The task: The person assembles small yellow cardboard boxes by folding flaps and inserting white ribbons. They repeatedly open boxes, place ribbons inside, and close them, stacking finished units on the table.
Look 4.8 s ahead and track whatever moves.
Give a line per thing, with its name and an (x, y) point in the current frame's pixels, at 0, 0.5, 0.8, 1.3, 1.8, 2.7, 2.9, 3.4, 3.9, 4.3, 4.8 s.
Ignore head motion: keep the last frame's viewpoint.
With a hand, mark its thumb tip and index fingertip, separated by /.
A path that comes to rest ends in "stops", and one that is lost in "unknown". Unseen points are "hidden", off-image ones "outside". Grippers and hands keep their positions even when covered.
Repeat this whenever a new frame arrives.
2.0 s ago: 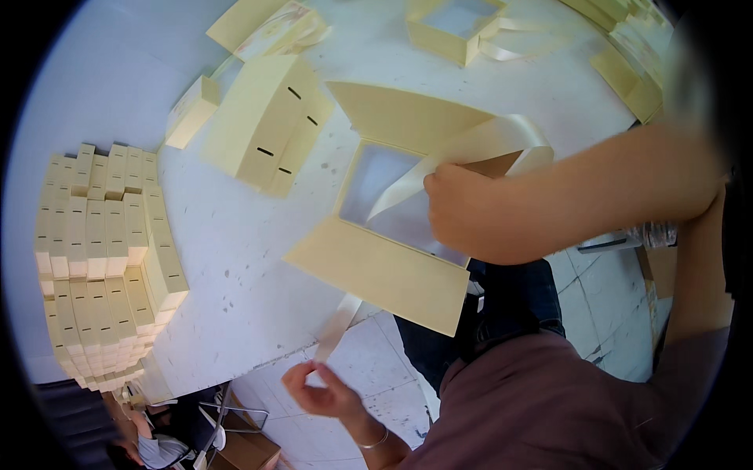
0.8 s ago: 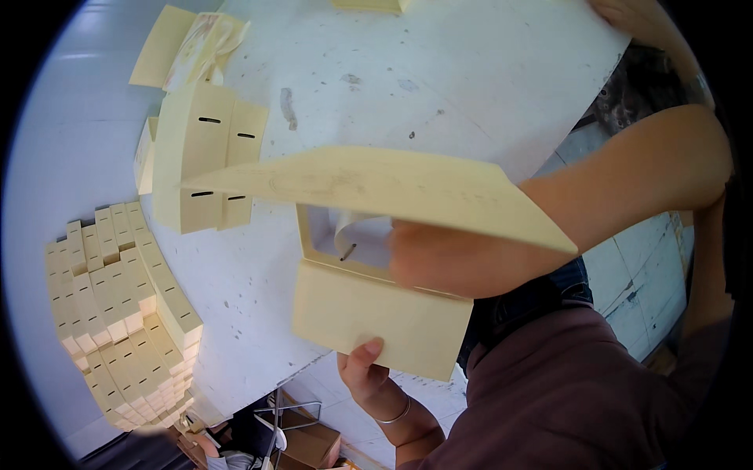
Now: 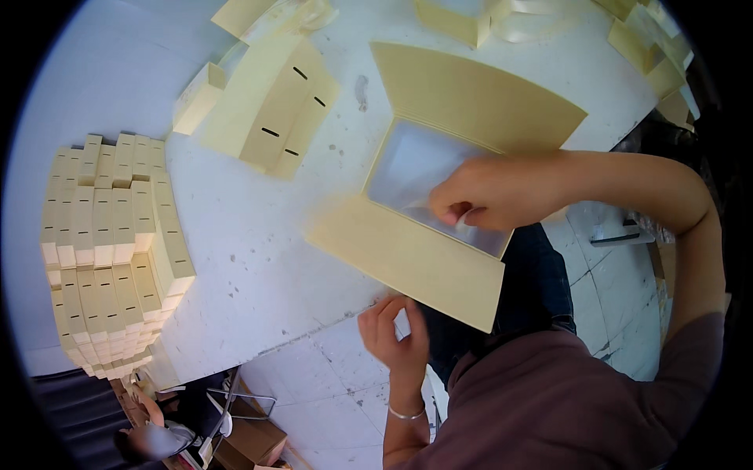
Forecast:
yellow cardboard gift box: (438, 190) (438, 190) (426, 213) (426, 212) (432, 197) (462, 157) (461, 156) (454, 156) (440, 171) (428, 182) (509, 116)
white satin ribbon: (424, 206) (441, 192) (462, 174) (467, 178) (462, 183) (380, 218) (383, 217) (387, 213) (380, 217) (418, 287) (443, 232)
left hand: (423, 299)/(410, 293) (354, 309)/(358, 264) (398, 304)/(376, 273) (377, 310)/(370, 284) (365, 294)/(367, 268) (455, 234)/(448, 224) (457, 232)/(448, 222) (459, 233)/(450, 221) (455, 243)/(448, 236) (390, 339)/(383, 341) (317, 239)/(256, 225)
right hand: (472, 226)/(466, 224) (471, 249)/(460, 243) (471, 252)/(463, 247) (466, 259)/(459, 252) (447, 260)/(437, 250) (475, 217)/(468, 211) (480, 208)/(472, 206) (485, 200)/(479, 193) (473, 211)/(458, 197) (477, 220)/(447, 172) (540, 198)/(524, 167)

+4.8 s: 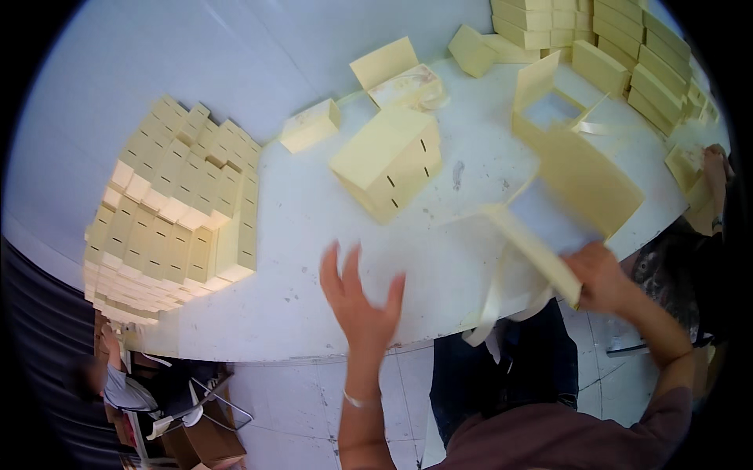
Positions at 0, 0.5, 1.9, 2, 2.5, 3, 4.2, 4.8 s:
yellow cardboard gift box: (559, 217) (605, 183) stops
white satin ribbon: (494, 294) (583, 273) stops
yellow cardboard gift box: (382, 150) (393, 183) (433, 268) (438, 258) (447, 264) (456, 264) (456, 264) (457, 273)
white satin ribbon: hidden hidden hidden hidden (448, 268) (449, 269) (418, 261) (447, 282)
left hand: (399, 274)/(359, 246) (376, 218)/(368, 194) (408, 214)/(386, 207) (419, 208)/(398, 205) (362, 197)/(382, 214) (403, 344)/(402, 329) (417, 288)/(420, 295) (403, 348)/(428, 310)
right hand: (570, 286)/(563, 259) (629, 301)/(647, 275) (453, 248)/(453, 246) (466, 242)/(468, 244) (525, 293)/(513, 281) (483, 242)/(485, 244) (419, 279)/(451, 293) (446, 257)/(435, 256)

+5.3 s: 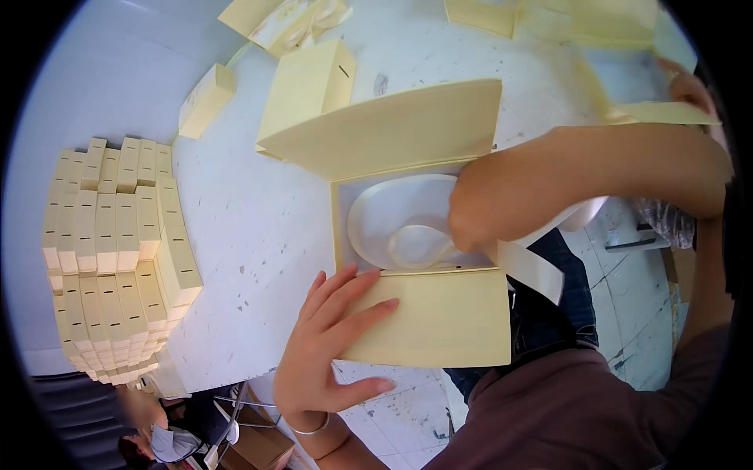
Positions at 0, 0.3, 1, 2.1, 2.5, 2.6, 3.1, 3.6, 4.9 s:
yellow cardboard gift box: (414, 223) (414, 228) (414, 228) (409, 267) (422, 266) (415, 265) (420, 261) (417, 263) (410, 235)
white satin ribbon: (418, 235) (362, 244) (390, 236) (353, 252) (363, 293) (367, 290) (387, 278) (385, 276) (396, 219)
left hand: (391, 373)/(386, 303) (383, 309)/(333, 229) (384, 342)/(369, 272) (394, 354)/(397, 319) (394, 350)/(399, 314) (393, 349)/(399, 314) (392, 351)/(399, 313) (396, 350)/(399, 316) (385, 382)/(379, 383)
right hand: (482, 232)/(479, 230) (408, 209)/(413, 207) (383, 239)/(380, 239) (390, 272)/(384, 268) (383, 287)/(372, 282) (388, 281)/(379, 278) (403, 265)/(403, 263) (400, 257)/(393, 264) (422, 203)/(353, 201)

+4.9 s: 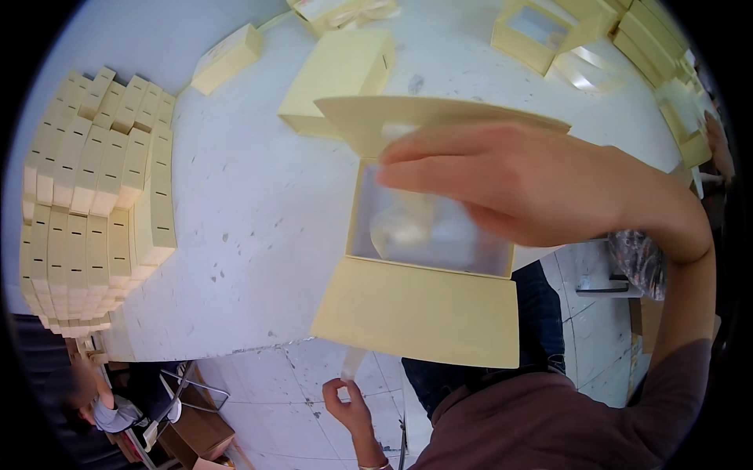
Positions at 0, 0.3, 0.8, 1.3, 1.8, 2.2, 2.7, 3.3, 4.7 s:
yellow cardboard gift box: (429, 229) (429, 229) (429, 229) (438, 214) (419, 276) (422, 271) (437, 239) (440, 270) (434, 220)
white satin ribbon: (400, 217) (413, 213) (433, 272) (447, 274) (361, 294) (375, 280) (402, 259) (381, 276) (392, 310)
left hand: (350, 384)/(344, 384) (301, 360)/(261, 327) (408, 264)/(428, 243) (448, 352)/(457, 289) (423, 352)/(440, 333) (422, 349)/(440, 330) (421, 337)/(443, 317) (416, 344)/(434, 326) (400, 342)/(367, 332)
right hand: (460, 198)/(398, 177) (463, 197)/(472, 188) (466, 250)/(443, 215) (463, 258)/(464, 261) (454, 292)/(450, 284) (468, 287)/(467, 279) (489, 272)/(496, 265) (469, 286)/(468, 280) (500, 294)/(474, 270)

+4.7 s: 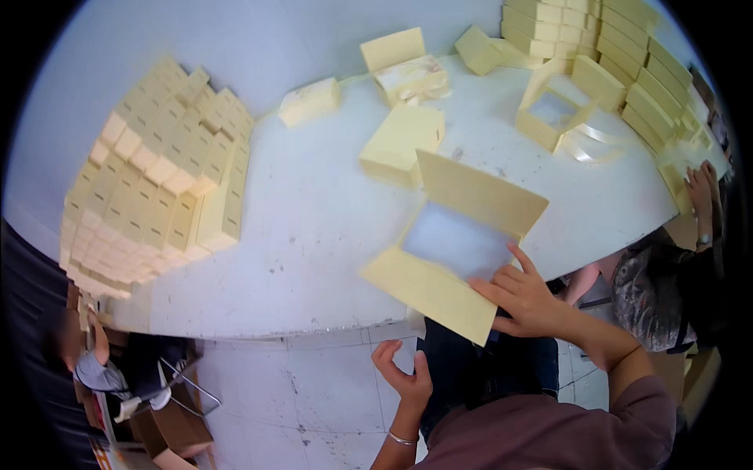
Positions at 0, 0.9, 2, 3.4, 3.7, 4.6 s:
yellow cardboard gift box: (456, 243) (614, 167) (614, 167) hidden hidden hidden
yellow cardboard gift box: (402, 143) (450, 218) (458, 246) (457, 240) (457, 240) (473, 258)
white satin ribbon: hidden hidden hidden (458, 235) (463, 236) (486, 212)
left hand: (416, 352)/(391, 338) (387, 222)/(424, 232) (430, 276)/(408, 250) (368, 305)/(333, 259) (467, 315)/(467, 288) (479, 271)/(479, 265)
right hand: (500, 311)/(481, 287) (558, 274)/(567, 237) (503, 262)/(473, 216) (521, 368)/(511, 371) (489, 217)/(494, 213) (494, 186)/(483, 168)

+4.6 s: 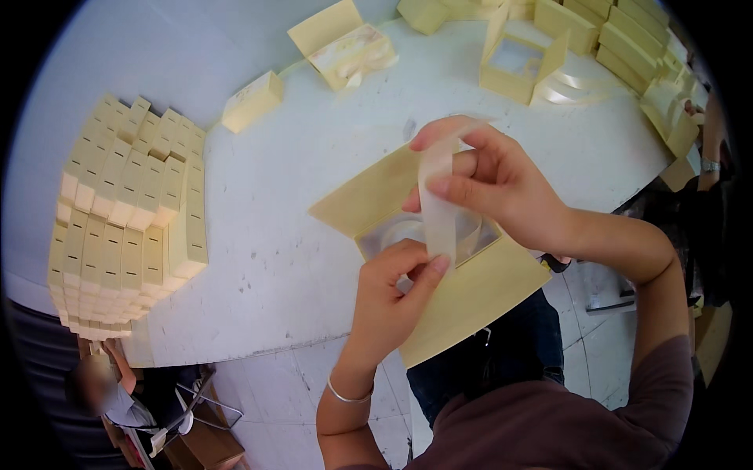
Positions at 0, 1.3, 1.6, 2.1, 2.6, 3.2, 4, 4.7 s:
yellow cardboard gift box: (433, 253) (452, 283) (451, 288) (448, 284) (427, 238) (435, 243) (440, 239) (440, 239)
white satin ribbon: (438, 200) hidden hidden hidden (431, 272) (406, 231) (447, 242) (418, 249)
left hand: (442, 268)/(442, 260) (419, 408)/(425, 338) (415, 411)/(423, 342) (415, 409)/(424, 339) (350, 385)/(406, 302) (416, 303)/(400, 289) (388, 401)/(383, 403) (350, 379)/(340, 375)
right hand: (434, 174)/(418, 151) (433, 279)/(432, 276) (441, 277)/(437, 273) (451, 280)/(444, 276) (444, 268)/(432, 274) (440, 266)/(430, 272) (453, 211)/(424, 208) (458, 247)/(470, 223)

